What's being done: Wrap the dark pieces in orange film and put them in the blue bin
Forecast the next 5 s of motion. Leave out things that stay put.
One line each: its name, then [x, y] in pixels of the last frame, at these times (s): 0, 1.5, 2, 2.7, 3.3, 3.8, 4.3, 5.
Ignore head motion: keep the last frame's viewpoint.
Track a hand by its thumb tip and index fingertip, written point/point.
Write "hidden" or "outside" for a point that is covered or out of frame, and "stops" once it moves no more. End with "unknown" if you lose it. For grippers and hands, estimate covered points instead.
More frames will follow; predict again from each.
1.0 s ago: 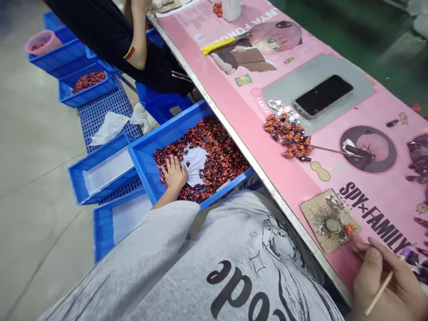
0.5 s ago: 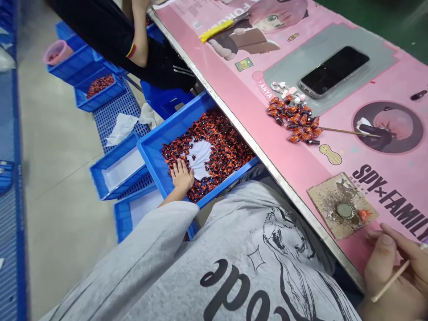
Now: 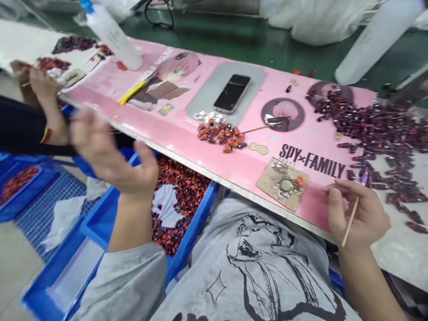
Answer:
purple-tipped wooden applicator: [354, 212] [357, 191] [369, 204] [404, 235] [399, 205] outside outside [406, 246]
dark plastic piece: hidden [295, 161] [289, 179] [303, 188] [313, 196] [310, 197] [306, 200] [351, 205]
orange translucent piece: hidden hidden hidden hidden hidden hidden outside [358, 205]
left hand: [197, 163]/[192, 151] [295, 158]/[301, 153] [296, 182]/[291, 168] [310, 192]/[298, 181] [317, 199]/[310, 186] [314, 198]/[307, 188] [313, 200]/[308, 191] [356, 210]/[343, 203]
right hand: [326, 187]/[334, 176] [323, 183]/[314, 187] [315, 186]/[309, 188] [326, 200]/[315, 198] [336, 190]/[329, 193] [425, 205]/[399, 198] outside [343, 214]/[348, 211]

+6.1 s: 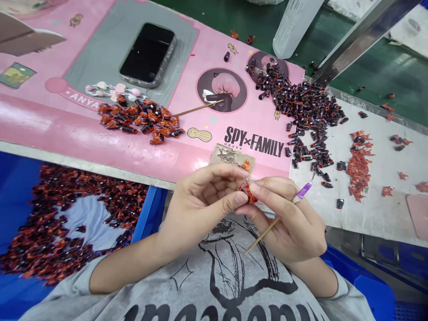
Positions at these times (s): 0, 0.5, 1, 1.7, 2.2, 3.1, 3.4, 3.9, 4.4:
purple-tipped wooden applicator: [278, 218] [281, 228] [312, 196] [346, 207] [276, 171] [294, 173] [292, 176] [293, 175] [424, 225]
dark plastic piece: [245, 193] [246, 205] [191, 140] [187, 140] stops
orange translucent piece: [250, 193] [250, 206] [197, 141] [187, 140] [180, 140] stops
dark plastic piece: hidden hidden hidden hidden [210, 158] [228, 182] [230, 183] [236, 188] [239, 192]
left hand: [256, 190]/[250, 177] [257, 195]/[260, 206] [191, 143]/[197, 145] [259, 96]/[266, 99] [216, 157]/[216, 148] [236, 183]/[227, 172] [238, 184]/[229, 172] [243, 188]/[235, 176] [243, 189]/[237, 181]
right hand: [240, 206]/[243, 188] [252, 197]/[251, 209] [289, 177]/[298, 163] [330, 190]/[300, 174] [250, 168]/[251, 172] [262, 168]/[255, 175] [256, 173]/[249, 180] [259, 173]/[253, 180] outside/[385, 197]

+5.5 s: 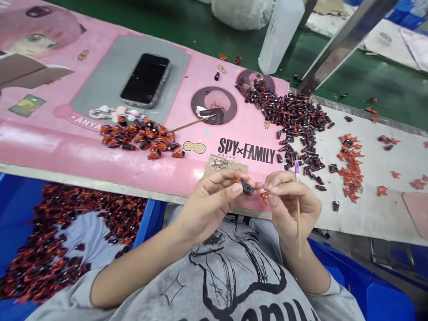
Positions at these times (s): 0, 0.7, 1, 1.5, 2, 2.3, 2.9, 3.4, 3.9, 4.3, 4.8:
purple-tipped wooden applicator: [298, 207] [281, 211] [297, 221] [269, 227] [193, 216] [72, 200] [244, 182] [349, 168] [351, 223] [275, 180] [268, 177]
dark plastic piece: [246, 188] [242, 196] [245, 201] [237, 199] [161, 199] [33, 184] [108, 140] hidden hidden hidden hidden
orange translucent piece: [264, 196] [251, 189] [265, 197] [240, 202] [164, 201] [42, 183] [113, 141] hidden hidden hidden hidden
dark plastic piece: hidden hidden hidden hidden hidden hidden hidden hidden hidden [257, 133] [196, 178]
left hand: [253, 186]/[249, 179] [245, 194]/[241, 185] [250, 202]/[247, 192] [246, 201]/[241, 186] [166, 188]/[161, 193] [3, 176]/[57, 172] [112, 141]/[113, 138] [147, 145]/[155, 136] [280, 137]/[280, 143] [254, 136]/[266, 139] [202, 178]/[200, 165]
right hand: [264, 195]/[264, 195] [250, 195]/[251, 191] [258, 203]/[266, 197] [236, 215]/[235, 199] [174, 197]/[153, 199] [50, 206]/[17, 171] [236, 159]/[223, 130] [345, 146]/[363, 109] [323, 186]/[318, 178] [249, 179]/[244, 182] [240, 174]/[236, 177]

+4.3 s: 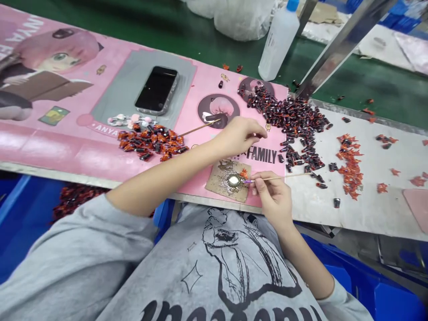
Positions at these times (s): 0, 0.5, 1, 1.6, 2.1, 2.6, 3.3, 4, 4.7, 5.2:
purple-tipped wooden applicator: [278, 177] [271, 174] [273, 179] [275, 178] [282, 179] [317, 186] [377, 221] [299, 207] [306, 211] [282, 212]
dark plastic piece: [259, 136] [207, 176] [225, 186] [234, 194] [240, 196] [239, 194] [253, 199] [266, 192] [263, 188] [259, 190]
orange translucent piece: hidden hidden hidden hidden hidden hidden [355, 195] [278, 188] [281, 190] [263, 192]
left hand: [257, 139]/[267, 140] [213, 175]/[209, 165] [230, 185]/[225, 177] [238, 196]/[234, 184] [244, 197]/[240, 186] [243, 194]/[239, 186] [260, 200]/[253, 191] [270, 192]/[267, 183] [266, 191]/[267, 181] [263, 192]/[260, 183]
right hand: [254, 176]/[249, 180] [246, 172]/[242, 176] [245, 178]/[240, 184] [253, 178]/[245, 184] [260, 179]/[252, 187] [301, 177]/[285, 175] [356, 193]/[352, 193] [272, 188]/[281, 178] [274, 194]/[278, 188] [252, 202]/[258, 185]

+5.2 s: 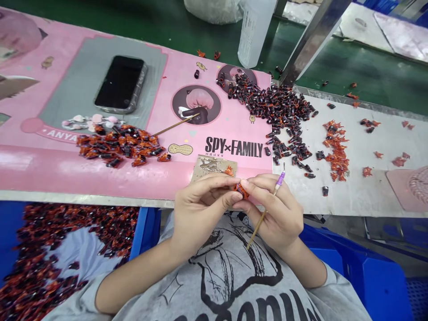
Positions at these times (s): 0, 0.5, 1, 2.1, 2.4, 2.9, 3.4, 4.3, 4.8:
purple-tipped wooden applicator: [265, 211] [252, 219] [268, 191] [321, 205] [275, 181] [252, 172] [256, 178] [264, 204] [268, 207]
dark plastic piece: [239, 189] [226, 205] [123, 145] hidden hidden hidden hidden hidden hidden
orange translucent piece: [243, 192] [230, 207] [130, 144] hidden hidden hidden hidden hidden hidden
dark plastic piece: hidden hidden hidden hidden hidden [160, 176] [187, 187] [204, 196] [205, 197]
left hand: [244, 191]/[239, 181] [225, 197]/[241, 203] [132, 141]/[134, 138] [241, 102]/[247, 107] [229, 122]/[240, 128] [168, 178]/[165, 170] [190, 186]/[187, 174] [209, 196]/[205, 186] [209, 196]/[207, 187]
right hand: [233, 203]/[237, 185] [232, 204]/[219, 201] [252, 176]/[251, 156] [291, 184]/[289, 182] [251, 178]/[246, 180] [228, 169]/[227, 174] [231, 174]/[224, 177] [228, 197]/[219, 192] [237, 195]/[224, 188]

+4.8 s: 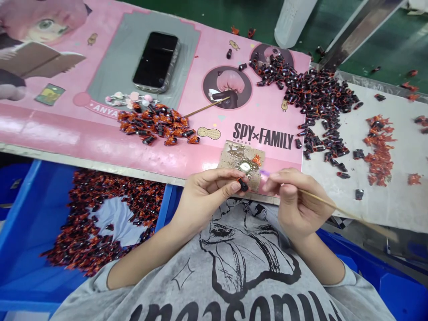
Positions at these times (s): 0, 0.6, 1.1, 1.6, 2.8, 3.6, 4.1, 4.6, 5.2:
purple-tipped wooden applicator: [328, 203] [181, 115] [187, 102] [187, 103] [203, 99] [225, 76] [353, 158] [368, 172] [380, 182]
dark plastic piece: [243, 185] [163, 171] [128, 150] [119, 150] [118, 156] [106, 152] [173, 164] [232, 170] [283, 169]
orange and dark assembled piece: hidden hidden [172, 107] [175, 107] [192, 102] [209, 78] stops
left hand: [249, 184]/[244, 174] [161, 165]/[163, 162] [121, 142]/[135, 145] [110, 143]/[124, 146] [108, 147]/[124, 149] [99, 144]/[115, 149] [174, 160]/[173, 157] [239, 167]/[230, 162] [291, 167]/[277, 159]
right hand: [284, 186]/[269, 177] [167, 118]/[164, 120] [167, 108]/[161, 108] [165, 104]/[177, 113] [182, 97]/[186, 101] [208, 76]/[203, 64] [354, 132]/[334, 129] unknown

